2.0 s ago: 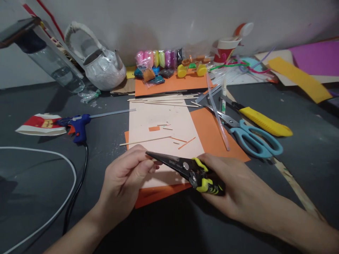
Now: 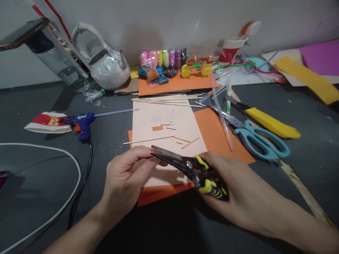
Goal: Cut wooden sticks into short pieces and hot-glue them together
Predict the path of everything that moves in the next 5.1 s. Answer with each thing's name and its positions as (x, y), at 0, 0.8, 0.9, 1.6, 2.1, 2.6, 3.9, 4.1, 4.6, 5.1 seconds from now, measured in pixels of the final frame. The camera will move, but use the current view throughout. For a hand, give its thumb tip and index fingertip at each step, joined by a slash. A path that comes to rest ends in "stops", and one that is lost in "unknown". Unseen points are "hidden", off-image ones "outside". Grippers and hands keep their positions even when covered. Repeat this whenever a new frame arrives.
black and yellow snips: (194, 171) (204, 148) (199, 151) (187, 171) (195, 181) stops
long wooden stick: (149, 140) (149, 140) (149, 140) (149, 140) (149, 140) (142, 134) hidden hidden hidden (109, 160)
short wooden stick piece: (154, 152) (147, 144) (138, 138) (136, 139) (144, 144) (147, 145) (157, 167) (156, 168) (152, 153) hidden
left hand: (157, 157)/(163, 158) (153, 146)/(152, 149) (146, 139)/(146, 144) (142, 140)/(146, 144) (150, 145)/(148, 156) (153, 146)/(151, 157) (163, 155)/(166, 163) (163, 158)/(165, 163) (156, 152)/(158, 161) (156, 147)/(151, 164)
right hand: (202, 183)/(199, 175) (202, 163)/(214, 158) (201, 165)/(218, 161) (197, 164)/(197, 166) (157, 147)/(157, 138) (154, 141)/(154, 132) (147, 151)/(158, 152) (148, 152)/(158, 151) (154, 148)/(171, 153) (153, 160)/(163, 163)

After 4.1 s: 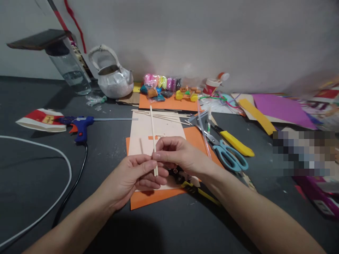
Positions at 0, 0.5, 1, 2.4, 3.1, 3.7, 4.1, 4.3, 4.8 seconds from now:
black and yellow snips: (185, 182) (185, 182) (185, 182) (176, 165) (183, 162) (176, 170) stops
long wooden stick: (154, 140) (163, 138) (135, 154) (137, 144) stops
short wooden stick piece: (155, 170) (151, 158) hidden hidden hidden hidden hidden hidden hidden
left hand: (162, 161)/(161, 167) (155, 157)/(155, 166) (156, 152)/(149, 168) (136, 145)/(135, 149) (137, 144)/(136, 150) (138, 146)/(133, 157) (139, 148)/(133, 160) (141, 147)/(136, 158) (139, 146)/(131, 161)
right hand: (153, 155)/(158, 156) (156, 153)/(168, 158) (152, 164)/(159, 167) (183, 178)/(177, 155) (183, 175)/(180, 167) (183, 183)/(177, 172) (181, 182)/(178, 175) (182, 179)/(177, 172) (181, 183)/(177, 174)

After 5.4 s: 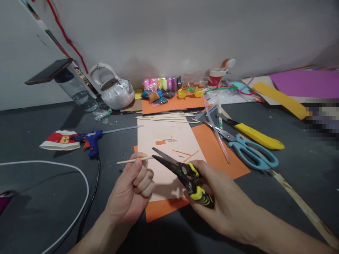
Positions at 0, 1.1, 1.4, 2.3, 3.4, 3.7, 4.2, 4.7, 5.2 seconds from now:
long wooden stick: (136, 159) (139, 160) (138, 160) (140, 160) (141, 160) (141, 160) (142, 160) (144, 161) (146, 162)
left hand: (142, 158)/(142, 160) (144, 159)/(143, 162) (144, 159)/(141, 168) (145, 159)/(140, 176) (145, 157)/(144, 165) (146, 158)/(144, 167) (146, 158)/(141, 172) (149, 159)/(145, 170) (149, 159)/(143, 174)
right hand: (192, 191)/(188, 182) (195, 190)/(193, 184) (193, 192)/(192, 185) (196, 193)/(194, 187) (195, 191)/(195, 184) (196, 193)/(196, 187) (197, 194)/(196, 186) (198, 192)/(198, 188) (195, 192)/(195, 184)

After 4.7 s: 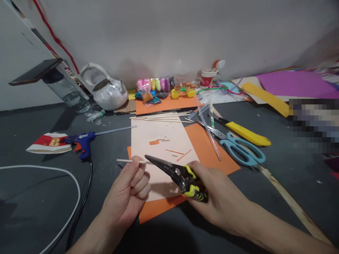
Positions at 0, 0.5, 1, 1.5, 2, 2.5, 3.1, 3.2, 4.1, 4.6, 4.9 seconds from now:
black and yellow snips: (181, 177) (180, 180) (189, 171) (181, 181) (181, 180) (185, 177) (183, 179) (187, 172) (183, 162) (187, 163) (187, 164)
long wooden stick: (135, 162) (138, 162) (135, 160) (136, 162) (134, 161) (132, 160) (133, 161) (133, 161) (137, 161) (147, 167) (142, 161)
left hand: (140, 159)/(136, 171) (140, 159)/(135, 175) (139, 158)/(138, 167) (138, 161)/(134, 173) (137, 159)/(135, 167) (134, 159)/(136, 161) (136, 159)/(137, 164) (135, 159)/(139, 161) (143, 156)/(139, 173) (150, 161)/(153, 177) (147, 163)/(151, 164)
right hand: (190, 190)/(190, 185) (187, 190)/(187, 182) (189, 185)/(189, 178) (189, 194)/(185, 185) (187, 198)/(186, 187) (186, 194)/(187, 187) (189, 189)/(189, 185) (188, 188)/(188, 182) (187, 174)/(191, 167) (186, 180)/(189, 169) (190, 174)/(201, 171)

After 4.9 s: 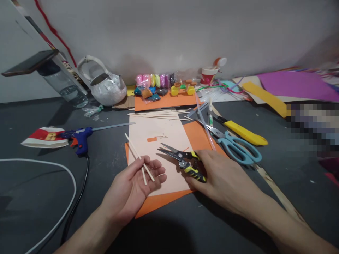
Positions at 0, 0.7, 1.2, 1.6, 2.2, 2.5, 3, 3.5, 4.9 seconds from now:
black and yellow snips: (184, 161) (189, 179) stops
long wooden stick: (139, 157) (149, 154) (172, 127) (177, 114) (184, 128) (179, 132) (180, 130) (179, 131) (178, 133)
short wooden stick piece: (144, 176) (163, 178) (165, 164) (167, 149) (173, 160) (173, 164) stops
left hand: (144, 160)/(148, 160) (169, 164)/(169, 160) (184, 154)/(186, 147) (176, 154)/(174, 159) (177, 166)/(177, 166) (174, 167)/(176, 176) (176, 167)/(176, 171) (173, 168)/(173, 176) (176, 167)/(173, 173)
right hand: (186, 171)/(198, 168) (167, 186)/(167, 181) (179, 160)/(181, 165) (166, 148)/(170, 152) (171, 146)/(178, 156) (170, 151)/(180, 158) (169, 150)/(180, 159) stops

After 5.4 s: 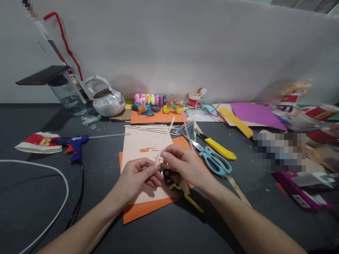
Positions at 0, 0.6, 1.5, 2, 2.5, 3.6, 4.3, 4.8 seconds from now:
black and yellow snips: (173, 184) (175, 177) (180, 173) (180, 174) (181, 176) (182, 171) (177, 174) (179, 177)
long wooden stick: (165, 143) (166, 138) (170, 141) (171, 144) (172, 145) (178, 140) (172, 144) (174, 144)
left hand: (162, 165)/(160, 171) (162, 164)/(159, 171) (161, 170)/(159, 178) (161, 170)/(163, 178) (162, 171)/(165, 179) (161, 165)/(157, 163) (156, 167)/(157, 175) (157, 168)/(158, 178)
right hand: (161, 153)/(163, 162) (190, 188)/(180, 176) (192, 188)/(173, 169) (191, 190)/(171, 172) (190, 191)/(172, 173) (190, 187)/(176, 168) (183, 190)/(170, 171) (185, 192)/(175, 180)

